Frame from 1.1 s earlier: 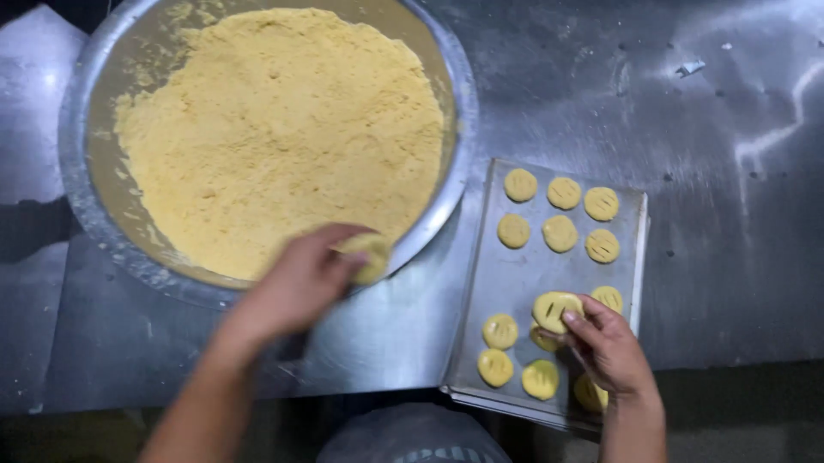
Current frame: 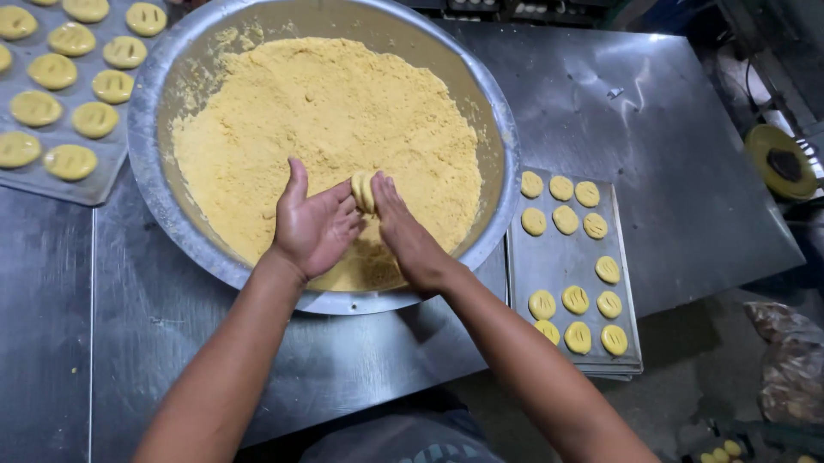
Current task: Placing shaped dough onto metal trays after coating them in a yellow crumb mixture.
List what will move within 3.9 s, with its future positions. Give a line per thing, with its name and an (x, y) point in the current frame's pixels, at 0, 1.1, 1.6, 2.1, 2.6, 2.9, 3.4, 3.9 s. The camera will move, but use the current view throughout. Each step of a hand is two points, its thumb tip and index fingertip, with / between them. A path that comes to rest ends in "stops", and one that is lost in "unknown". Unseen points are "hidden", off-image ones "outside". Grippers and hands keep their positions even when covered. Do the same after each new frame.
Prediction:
round slit dough piece: (359, 192) (522, 249) stops
round slit dough piece: (369, 192) (547, 252) (554, 249) stops
round slit dough piece: (608, 270) (608, 270) (590, 266) (595, 244) hidden hidden hidden (634, 258)
round slit dough piece: (542, 305) (542, 305) (536, 303) (527, 272) hidden hidden hidden (515, 284)
left hand: (284, 161)/(374, 178) (530, 246)/(518, 233) (539, 303)/(523, 296) (521, 275)/(523, 255) (358, 237)/(333, 200) (354, 197)/(337, 209) (348, 150)/(373, 169) (530, 282)/(523, 267)
right hand: (389, 216)/(379, 178) (553, 252)/(558, 236) (594, 267)/(604, 260) (602, 245)/(593, 232) (385, 208)/(401, 183) (393, 196)/(393, 189) (406, 185)/(401, 160) (642, 249)/(641, 238)

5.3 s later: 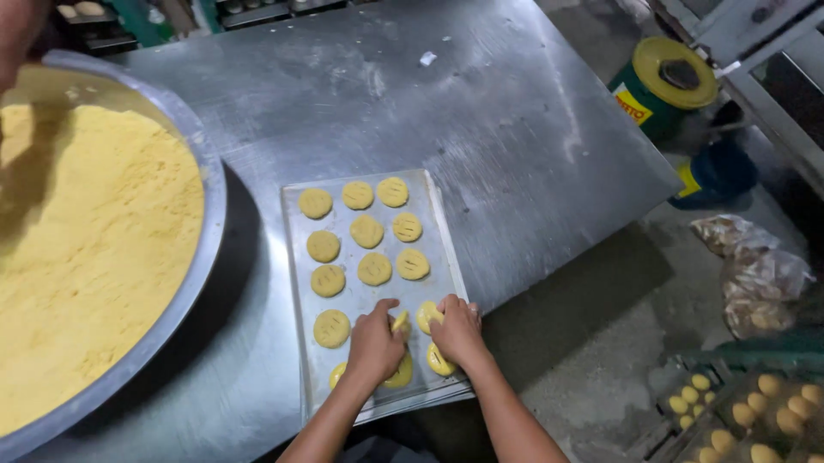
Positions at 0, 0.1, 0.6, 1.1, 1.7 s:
round slit dough piece: (400, 324) (395, 325) outside outside outside
round slit dough piece: (429, 316) (428, 310) (173, 276) (108, 239) (20, 227)
left hand: (391, 332)/(387, 308) (380, 335)/(378, 304) outside (111, 269)/(105, 238) outside/(14, 211)
right hand: (430, 320)/(442, 307) (428, 317)/(437, 302) (196, 274)/(196, 256) (99, 277)/(138, 228) (43, 226)/(75, 208)

